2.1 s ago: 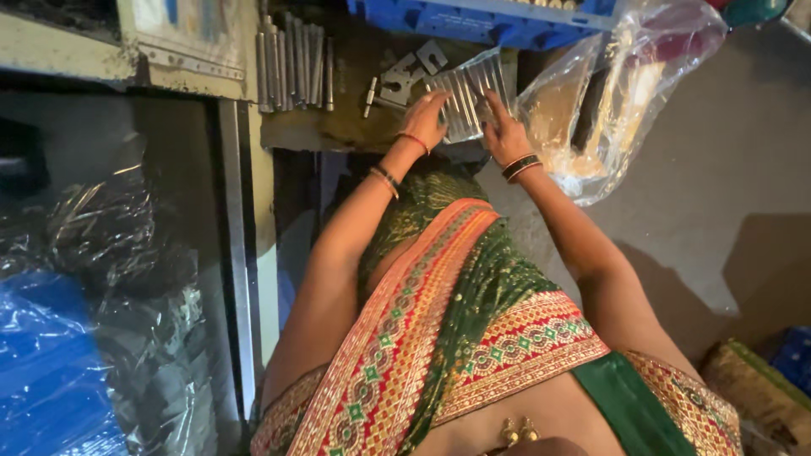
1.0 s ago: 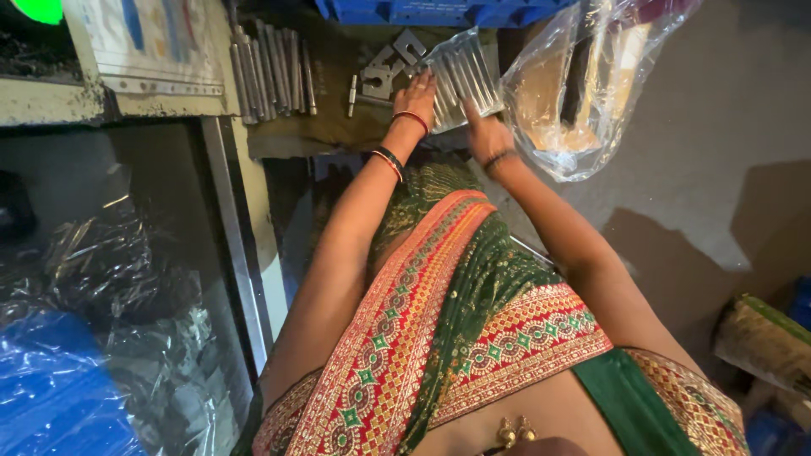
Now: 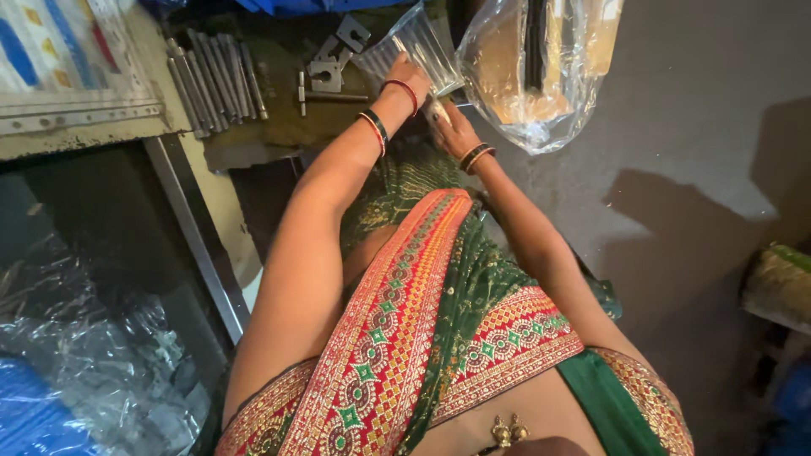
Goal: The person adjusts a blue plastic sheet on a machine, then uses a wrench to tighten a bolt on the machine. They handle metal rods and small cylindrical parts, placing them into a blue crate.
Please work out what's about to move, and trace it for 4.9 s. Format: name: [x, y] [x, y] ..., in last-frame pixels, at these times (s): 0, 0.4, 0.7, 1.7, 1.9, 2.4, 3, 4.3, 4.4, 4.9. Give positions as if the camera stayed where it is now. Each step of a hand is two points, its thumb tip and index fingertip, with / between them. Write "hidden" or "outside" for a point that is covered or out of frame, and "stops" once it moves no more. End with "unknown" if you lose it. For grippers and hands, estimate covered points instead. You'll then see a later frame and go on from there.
clear plastic bag: [411, 54] [416, 61] [399, 69] [397, 74] [398, 74] [282, 74] [198, 78] [197, 75] [198, 77] [174, 79]
bunch of steel rods: [418, 61] [422, 65] [403, 78] [402, 81] [401, 79] [293, 76] [201, 68] [213, 64] [214, 64] [201, 68]
knife with pale handle: [437, 111] [411, 129] [438, 66] [316, 45] [316, 45] hidden hidden hidden hidden hidden
left hand: [431, 77]/[428, 83] [426, 78]/[415, 77] [393, 76]/[381, 77] [385, 81]/[374, 75] [380, 70]/[377, 75] [224, 51]/[246, 52] [173, 60]/[201, 29] [190, 45]/[209, 29] [197, 42]/[220, 27] [157, 66]/[218, 17]
right hand: [420, 102]/[419, 98] [398, 128]/[394, 123] [424, 75]/[425, 45] [398, 41]/[420, 15] [400, 51]/[418, 34] [276, 41]/[239, 35] outside [107, 5]/outside [110, 18]/outside outside

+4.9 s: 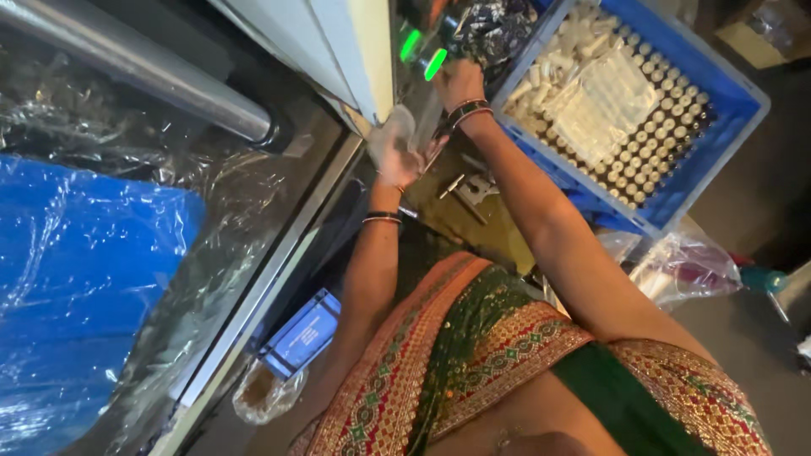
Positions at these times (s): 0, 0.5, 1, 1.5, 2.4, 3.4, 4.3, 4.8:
clear plastic bag: [412, 124] [507, 134] [583, 89] [557, 98] [592, 70] [584, 83] stops
bunch of steel rods: [422, 127] [402, 129] stops
sliding machine door with blue window: [133, 215] [133, 215] [133, 215] [111, 165] [81, 313] [29, 424] stops
shiny machined rod: hidden hidden hidden hidden hidden [6, 185] [268, 137] [432, 185]
left hand: [394, 101]/[451, 109] [468, 136]/[459, 99] [490, 109]/[509, 103] [288, 16]/outside [35, 349]/[42, 329] [3, 191]/outside [271, 147]/[260, 133] [433, 185]/[432, 180]
right hand: [417, 47]/[429, 56] [582, 45]/[572, 48] [623, 64]/[707, 40] [589, 80]/[660, 55] [546, 56]/[561, 22] outside [450, 174]/[447, 149] [469, 173]/[480, 144]

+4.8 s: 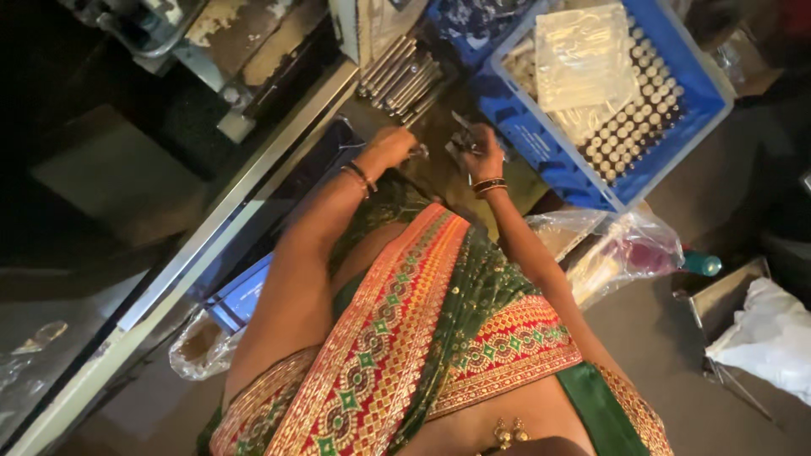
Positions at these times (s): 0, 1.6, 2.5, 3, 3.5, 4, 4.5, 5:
shiny machined rod: [416, 149] [400, 155] stops
right hand: [455, 140]/[470, 112] outside outside outside outside outside [411, 93]/[408, 88] [423, 145]/[425, 137]

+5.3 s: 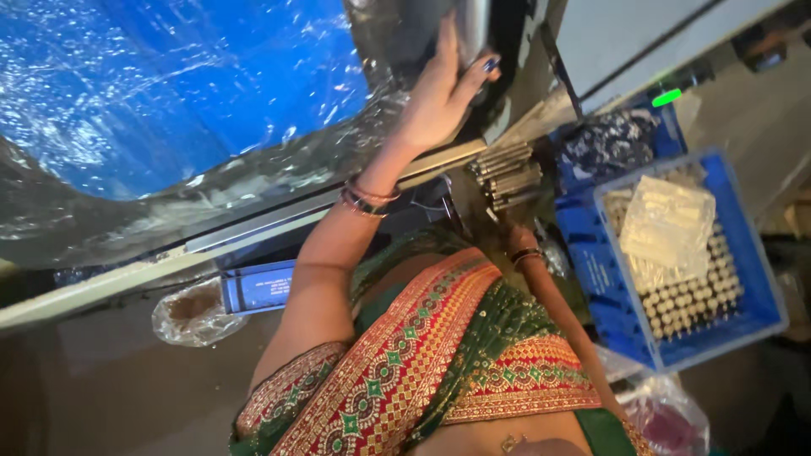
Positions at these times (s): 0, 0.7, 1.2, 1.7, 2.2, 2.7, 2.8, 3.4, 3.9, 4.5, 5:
sliding machine door with blue window: [234, 114] [286, 125] stops
shiny machined rod: [505, 228] [556, 219] [547, 197] [586, 231] [612, 268] [700, 357] [681, 360] [642, 361] hidden hidden hidden
flat metal snap gauge: [529, 252] [529, 252] [529, 252] [529, 252] [529, 252] [529, 252] [529, 252] [529, 252] [529, 252] [538, 260] [542, 264]
left hand: [481, 67]/[446, 7] [528, 219]/[541, 195] [519, 209]/[520, 199] [537, 240]/[533, 240] [555, 267]/[558, 263] [598, 304]/[614, 303] [599, 311]/[616, 311] [586, 304]/[605, 300] [551, 238]/[570, 228] [487, 219]/[499, 204] [480, 220]/[490, 206]
right hand: [495, 223]/[498, 223] [540, 212]/[545, 206] [534, 200]/[530, 195] [591, 228]/[584, 224] [609, 266]/[603, 260] [673, 349]/[679, 352] [655, 352]/[665, 355] [631, 357]/[636, 355] [587, 288]/[587, 281] [511, 257]/[514, 242] [525, 151]/[523, 161]

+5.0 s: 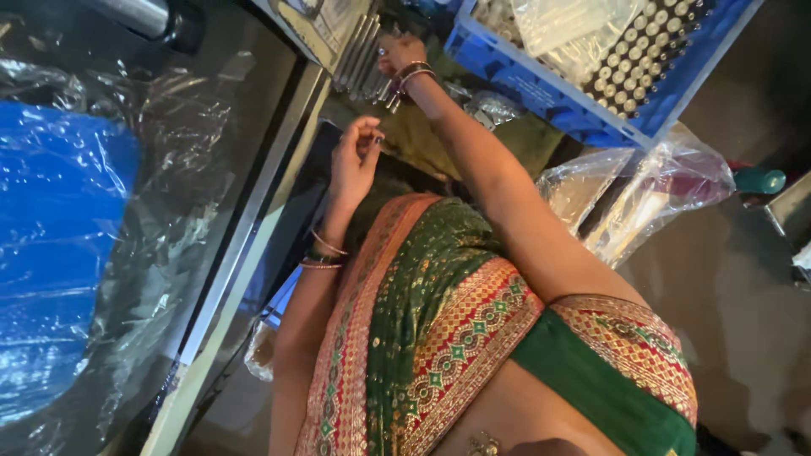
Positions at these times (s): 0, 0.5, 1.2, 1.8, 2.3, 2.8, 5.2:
steel rod blank: [393, 44] [393, 52] [419, 124] [370, 118] [374, 112] [374, 116] [455, 84]
left hand: [381, 134]/[377, 115] [382, 117]/[359, 106] [441, 128]/[413, 120] [364, 84]/[375, 102] [377, 100]/[387, 111] [377, 97]/[389, 108] [478, 74]/[481, 61]
right hand: [369, 18]/[376, 31] [368, 76]/[366, 50] [434, 134]/[432, 121] [465, 113]/[464, 102] [438, 113]/[443, 114] [422, 115]/[430, 117] unknown

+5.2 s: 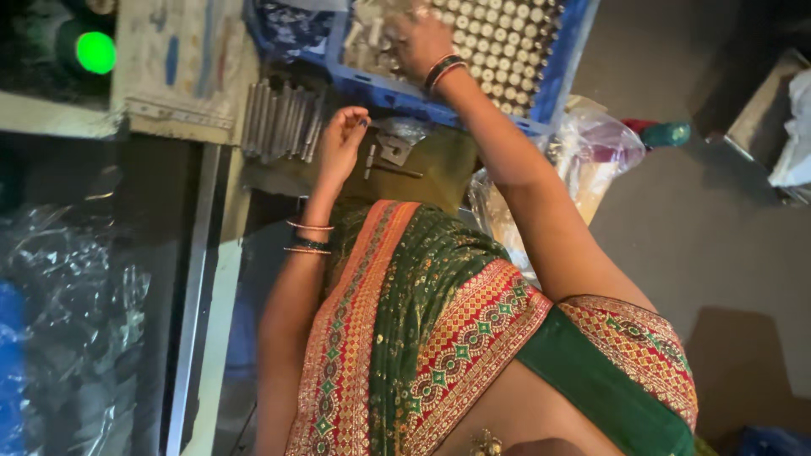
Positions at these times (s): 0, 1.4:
left hand: [373, 107]/[372, 94] [432, 63]/[428, 37]

